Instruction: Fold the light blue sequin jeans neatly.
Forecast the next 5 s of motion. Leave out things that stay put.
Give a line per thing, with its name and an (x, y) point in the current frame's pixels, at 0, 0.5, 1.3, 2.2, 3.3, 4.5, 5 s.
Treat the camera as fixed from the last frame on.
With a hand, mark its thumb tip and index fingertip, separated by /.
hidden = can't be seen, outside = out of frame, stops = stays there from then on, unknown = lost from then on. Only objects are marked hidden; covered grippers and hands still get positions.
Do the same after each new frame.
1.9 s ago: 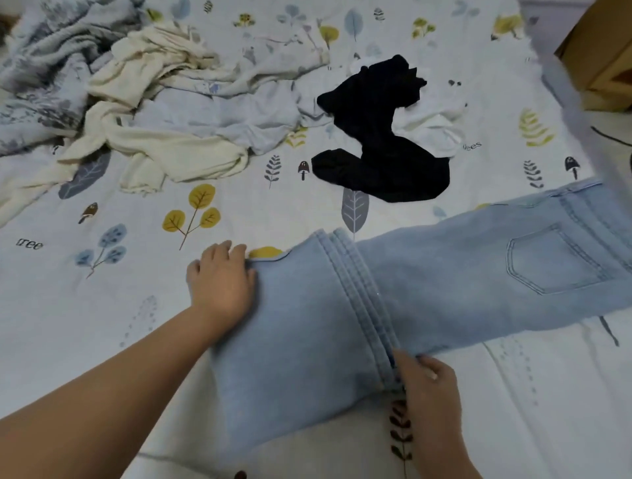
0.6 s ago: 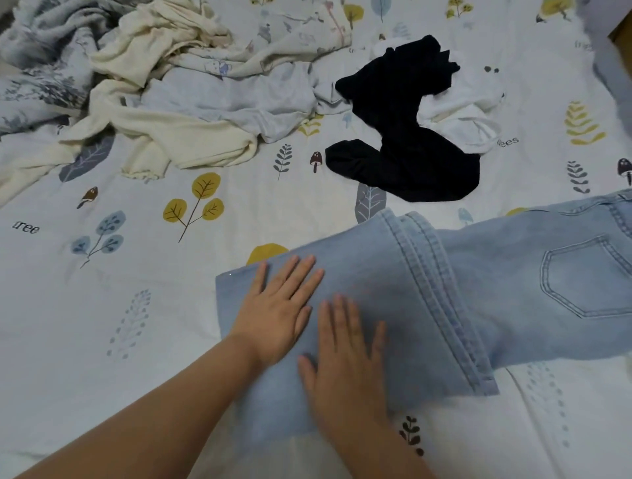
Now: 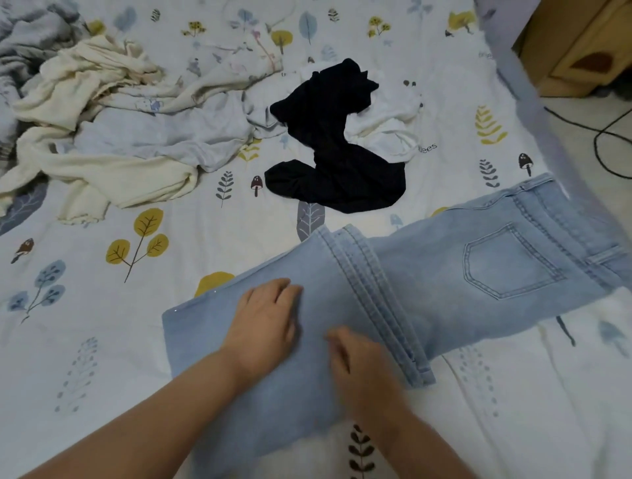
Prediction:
light blue sequin jeans: (380, 311) (382, 300) (390, 302) (298, 338) (301, 344) (304, 337) (304, 339)
left hand: (296, 312)/(302, 276) (405, 280)/(410, 246) (388, 284)/(387, 248) (205, 267)/(230, 292) (185, 356)/(176, 369) (271, 331)/(265, 296) (266, 349)/(258, 311)
right hand: (331, 346)/(320, 337) (560, 296)/(579, 312) (537, 250)/(543, 243) (265, 391)/(241, 389) (318, 406)/(321, 414) (297, 310)/(308, 267) (297, 397)/(310, 363)

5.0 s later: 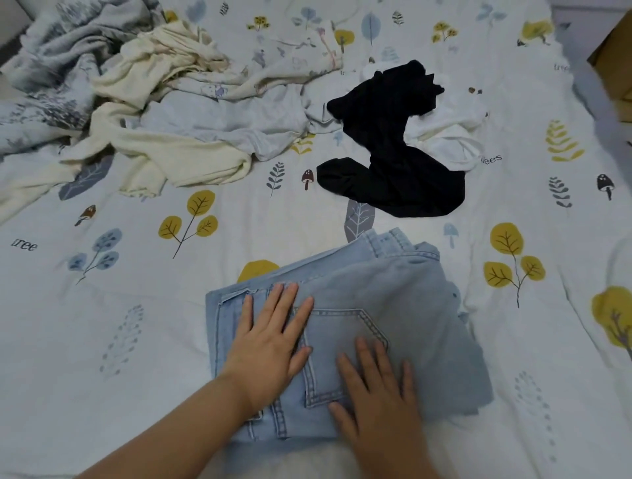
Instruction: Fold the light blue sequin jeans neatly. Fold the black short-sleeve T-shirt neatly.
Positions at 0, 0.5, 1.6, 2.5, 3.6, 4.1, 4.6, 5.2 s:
light blue sequin jeans: (346, 341) (351, 346) (279, 318) hidden outside outside outside outside
left hand: (306, 344)/(300, 305) (330, 305)/(311, 268) (201, 278)/(216, 250) unknown
right hand: (336, 399)/(348, 366) (436, 365)/(442, 361) (348, 360)/(409, 295) unknown

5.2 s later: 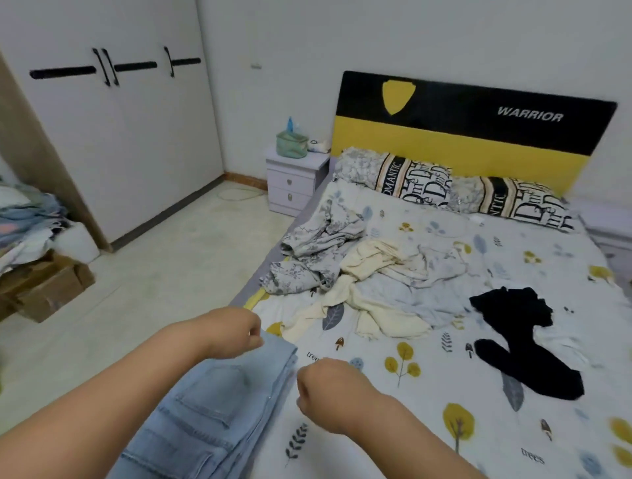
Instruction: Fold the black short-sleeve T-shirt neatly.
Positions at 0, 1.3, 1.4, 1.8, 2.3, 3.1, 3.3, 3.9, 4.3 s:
black short-sleeve T-shirt: (519, 338) (519, 338) (519, 338) (519, 338) (523, 342) (574, 373) (614, 364) outside outside
left hand: (264, 336)/(256, 338) (577, 340)/(566, 345) (563, 333)/(560, 339) (523, 346)/(525, 354) (512, 369)/(509, 346) (521, 337)/(531, 334) (540, 294)/(547, 293) outside outside
right hand: (305, 385)/(312, 396) outside outside (608, 385)/(602, 387) (533, 382)/(548, 354) (606, 398)/outside outside outside outside

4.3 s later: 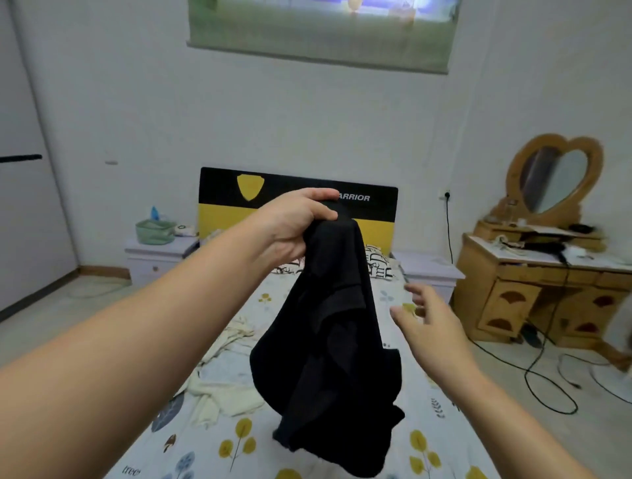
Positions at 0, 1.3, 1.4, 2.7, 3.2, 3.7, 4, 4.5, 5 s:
black short-sleeve T-shirt: (331, 351) (358, 360) (347, 369) (364, 473) outside outside outside outside outside
left hand: (333, 219)/(348, 195) (268, 291)/(271, 300) (262, 275)/(264, 284) (251, 330)/(250, 348) (252, 416)/(254, 420) (267, 397)/(261, 401) (263, 418)/(251, 418) (231, 446)/(224, 446) outside/(282, 477)
right hand: (391, 304)/(397, 282) (423, 215)/(423, 236) (426, 245)/(431, 268) (444, 340)/(458, 367) (377, 432)/(377, 438) (352, 404)/(357, 410) (346, 417)/(354, 424) (375, 449)/(381, 446) outside/(334, 473)

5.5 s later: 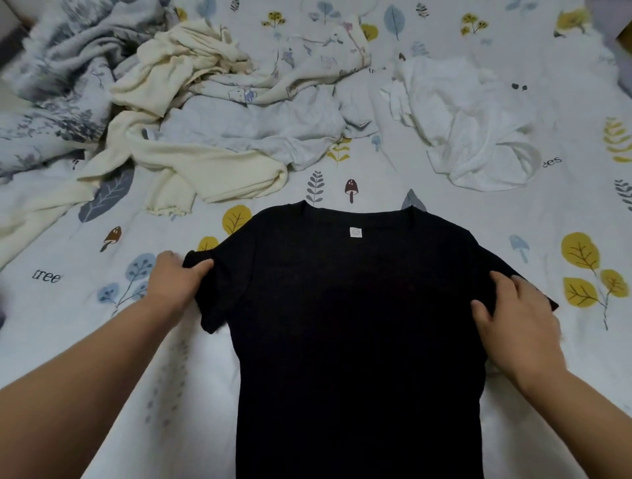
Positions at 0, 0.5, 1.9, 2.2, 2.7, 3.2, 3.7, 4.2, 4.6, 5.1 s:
black short-sleeve T-shirt: (357, 346) (365, 333) (366, 335) (364, 334) (381, 334) (358, 331) (354, 349) (354, 416) (349, 456) outside
left hand: (208, 258)/(194, 263) (339, 321)/(338, 309) (309, 260)/(310, 225) (358, 268)/(366, 232) (444, 213)/(444, 243) (395, 240)/(407, 215) (380, 296)/(389, 257) (258, 454)/(232, 405) outside outside
right hand: (476, 305)/(495, 277) (438, 293)/(453, 263) (304, 309)/(310, 271) (499, 280)/(517, 256) (448, 291)/(449, 283) (435, 283)/(424, 257) (390, 334)/(400, 288) outside/(471, 438) outside outside

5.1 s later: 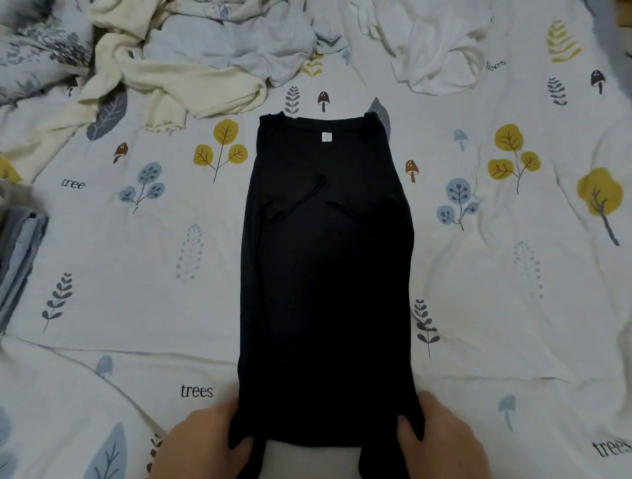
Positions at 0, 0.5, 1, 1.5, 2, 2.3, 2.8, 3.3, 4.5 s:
black short-sleeve T-shirt: (326, 286) (323, 289) (323, 299) (322, 295) (324, 277) (323, 233) (325, 180) (325, 200) (328, 141)
left hand: (261, 404)/(259, 378) (272, 402)/(259, 380) (260, 448)/(268, 465) (286, 475)/(290, 404) (267, 421)/(278, 411) (269, 271)/(284, 263) (279, 110)/(292, 102) (308, 169)/(309, 140) (263, 98)/(268, 95)
right hand: (394, 396)/(398, 387) (374, 411)/(391, 382) (370, 451)/(376, 432) (348, 472)/(349, 378) (370, 416)/(362, 404) (378, 293)/(373, 288) (364, 112)/(359, 109) (333, 167)/(341, 139) (378, 108)/(382, 92)

